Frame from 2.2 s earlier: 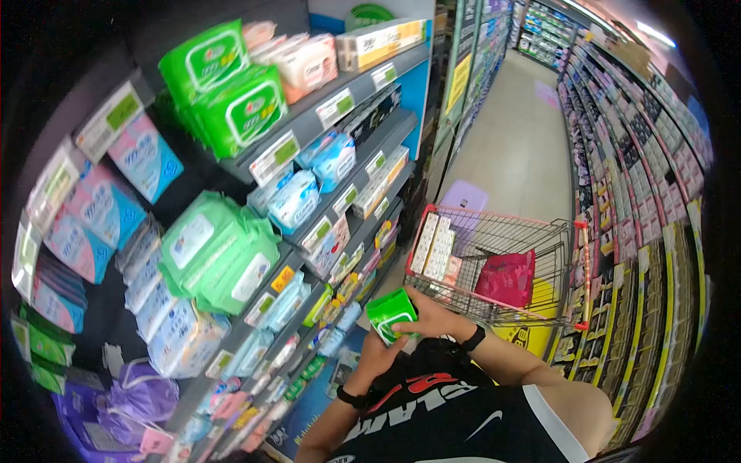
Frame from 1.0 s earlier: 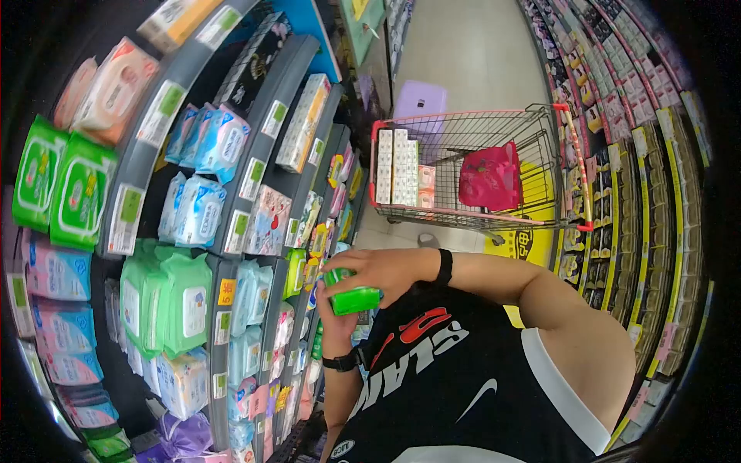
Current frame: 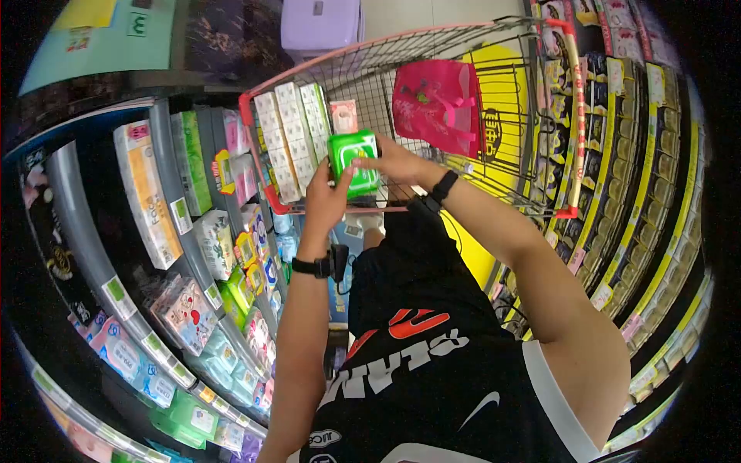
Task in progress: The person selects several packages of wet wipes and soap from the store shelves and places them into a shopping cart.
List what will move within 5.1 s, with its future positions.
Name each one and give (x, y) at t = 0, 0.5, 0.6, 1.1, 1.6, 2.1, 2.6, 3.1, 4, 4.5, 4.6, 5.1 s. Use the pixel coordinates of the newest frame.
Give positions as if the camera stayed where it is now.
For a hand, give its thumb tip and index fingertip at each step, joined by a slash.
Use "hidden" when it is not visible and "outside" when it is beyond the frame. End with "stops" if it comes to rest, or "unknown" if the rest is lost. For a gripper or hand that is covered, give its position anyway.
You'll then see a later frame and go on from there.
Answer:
green wet wipes pack: (354, 162) (384, 143) (384, 147) (374, 150) stops
green wet wipes pack: hidden hidden hidden hidden hidden hidden hidden hidden hidden (205, 398) (228, 352) (266, 367)
left hand: (351, 168)/(339, 157) (368, 202)/(355, 189) (369, 197)/(354, 184) (367, 199)/(353, 189) (366, 197)/(352, 190) (344, 212)/(334, 199) (303, 308)/(304, 305) (301, 310)/(299, 305) (322, 313)/(312, 305) (305, 333)/(296, 323) (294, 338)/(284, 327) (267, 402)/(229, 363)
right hand: (354, 163)/(353, 139) (379, 140)/(389, 133) (379, 146)/(392, 135) (372, 148)/(380, 139) (383, 151)/(387, 144) (353, 162)/(354, 159) (169, 384)/(154, 372) unknown

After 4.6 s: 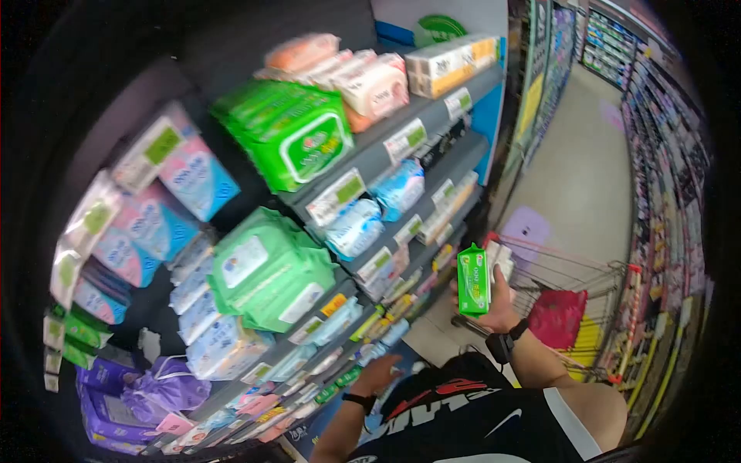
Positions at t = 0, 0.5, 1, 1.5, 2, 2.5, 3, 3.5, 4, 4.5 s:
green wet wipes pack: (472, 280) (466, 319) (463, 320) (467, 320) (491, 316) (531, 301) (527, 305) (527, 302) (517, 305) (517, 301)
left hand: (402, 373)/(399, 361) (468, 327)/(458, 288) (455, 305)/(465, 301) (453, 304)/(468, 306) (492, 303)/(490, 300) (525, 293)/(525, 290) (486, 280)/(477, 267) (472, 286)/(465, 283) stops
right hand: (498, 261)/(459, 265) (477, 294)/(455, 304) (487, 310)/(480, 298) (486, 317)/(485, 313) (504, 314)/(506, 305) (534, 295)/(538, 293) (529, 300)/(533, 299) (528, 299)/(527, 300) (519, 301)/(521, 303) (520, 297)/(518, 299)

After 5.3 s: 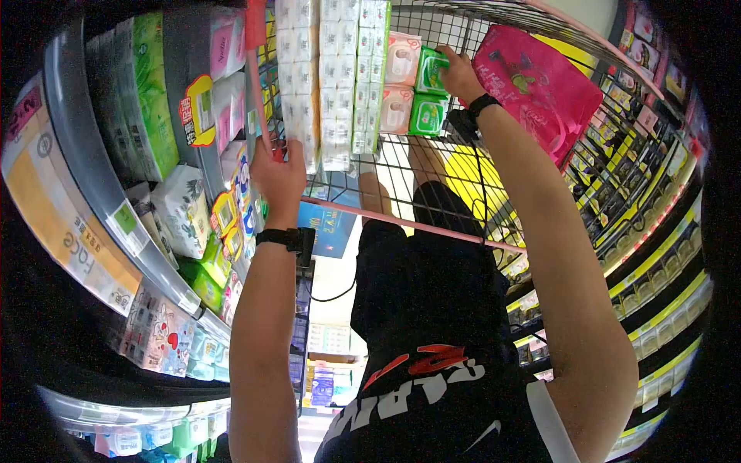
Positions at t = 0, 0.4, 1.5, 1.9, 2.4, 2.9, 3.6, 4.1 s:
green wet wipes pack: (434, 72) (434, 73) (432, 91) (432, 93) (433, 84) (439, 86) stops
left hand: (292, 139)/(277, 135) (290, 140)/(276, 141) (292, 142)/(277, 143) (292, 143)/(278, 147) (293, 143)/(278, 144) (299, 161)/(260, 145) (278, 298)/(272, 285) (292, 290)/(289, 280)
right hand: (442, 69)/(433, 50) (446, 83)/(445, 59) (407, 86)/(400, 45) (408, 92)/(400, 54) (416, 73)/(422, 42) (498, 138)/(505, 112) unknown

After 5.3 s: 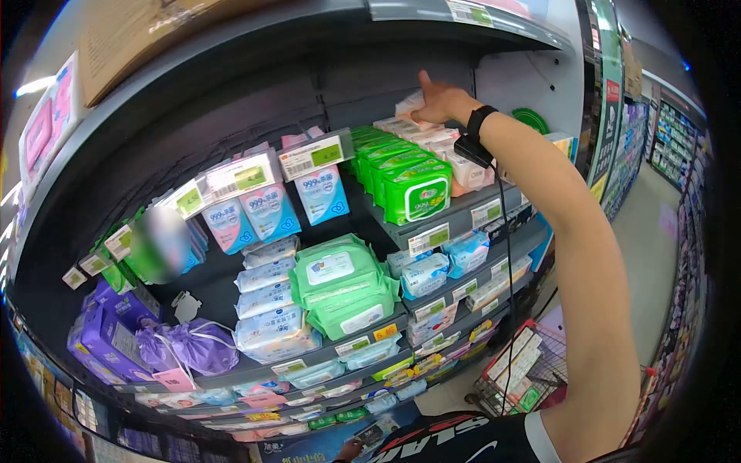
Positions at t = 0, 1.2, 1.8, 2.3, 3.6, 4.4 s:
pink baby wipes pack: (411, 106) (494, 393) (527, 395) (549, 381) (539, 373) (530, 373)
left hand: (366, 439)/(365, 442) (490, 397)/(492, 391) (526, 395)/(530, 385) (513, 388)/(514, 375) (501, 361)/(496, 356) (502, 363)/(496, 356)
right hand: (412, 119)/(423, 73) (496, 409)/(516, 378) (546, 382)/(527, 380) (559, 375)/(551, 378) (539, 374)/(540, 372) (532, 373)/(537, 377)

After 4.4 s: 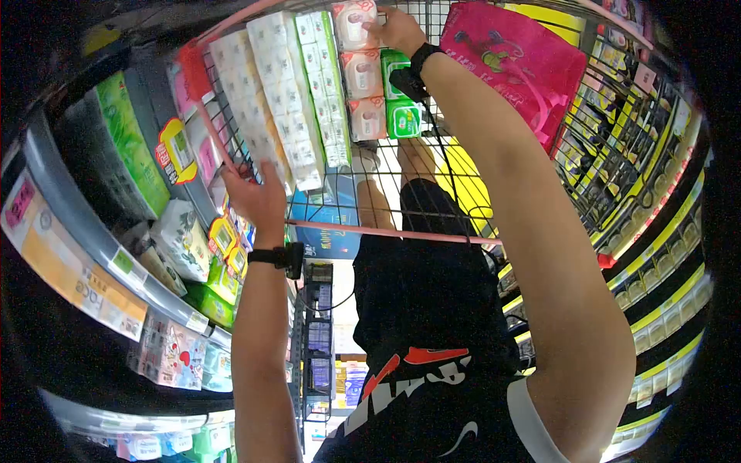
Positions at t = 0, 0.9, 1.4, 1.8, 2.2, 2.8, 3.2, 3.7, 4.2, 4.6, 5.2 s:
pink baby wipes pack: hidden hidden hidden hidden hidden outside (340, 433) (354, 425) (375, 430) (476, 403) (469, 264)
left hand: (264, 162)/(242, 168) (273, 291)/(267, 285) (278, 321)/(271, 314) (265, 434)/(252, 437) (286, 442)/(277, 446) (281, 438)/(278, 439) outside/(324, 451) (318, 433)/(353, 414) (361, 442)/(317, 422) (451, 453)/(451, 437) (449, 315)/(397, 231)
right hand: (362, 27)/(382, 15) (383, 277)/(434, 297) unknown

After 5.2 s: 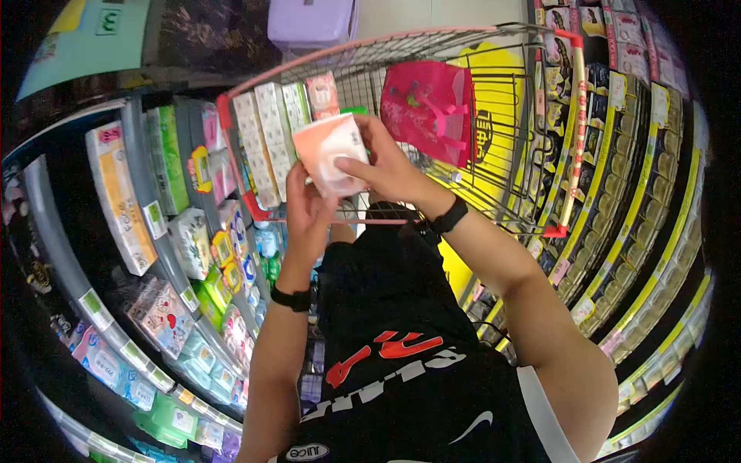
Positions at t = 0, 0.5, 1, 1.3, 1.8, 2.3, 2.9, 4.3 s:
pink baby wipes pack: (333, 155) (341, 121) (321, 99) stops
left hand: (333, 191)/(308, 157) (335, 138)/(326, 123) (335, 142)/(326, 133) (338, 151)/(334, 146) (328, 165)/(324, 159) (276, 277)/(264, 259) (227, 370)/(211, 360) (258, 421)/(242, 419)
right hand: (339, 163)/(347, 123) (343, 125)/(349, 114) (319, 96)/(329, 89) (326, 95)/(338, 91) (348, 102)/(351, 99) (383, 125)/(377, 124) unknown

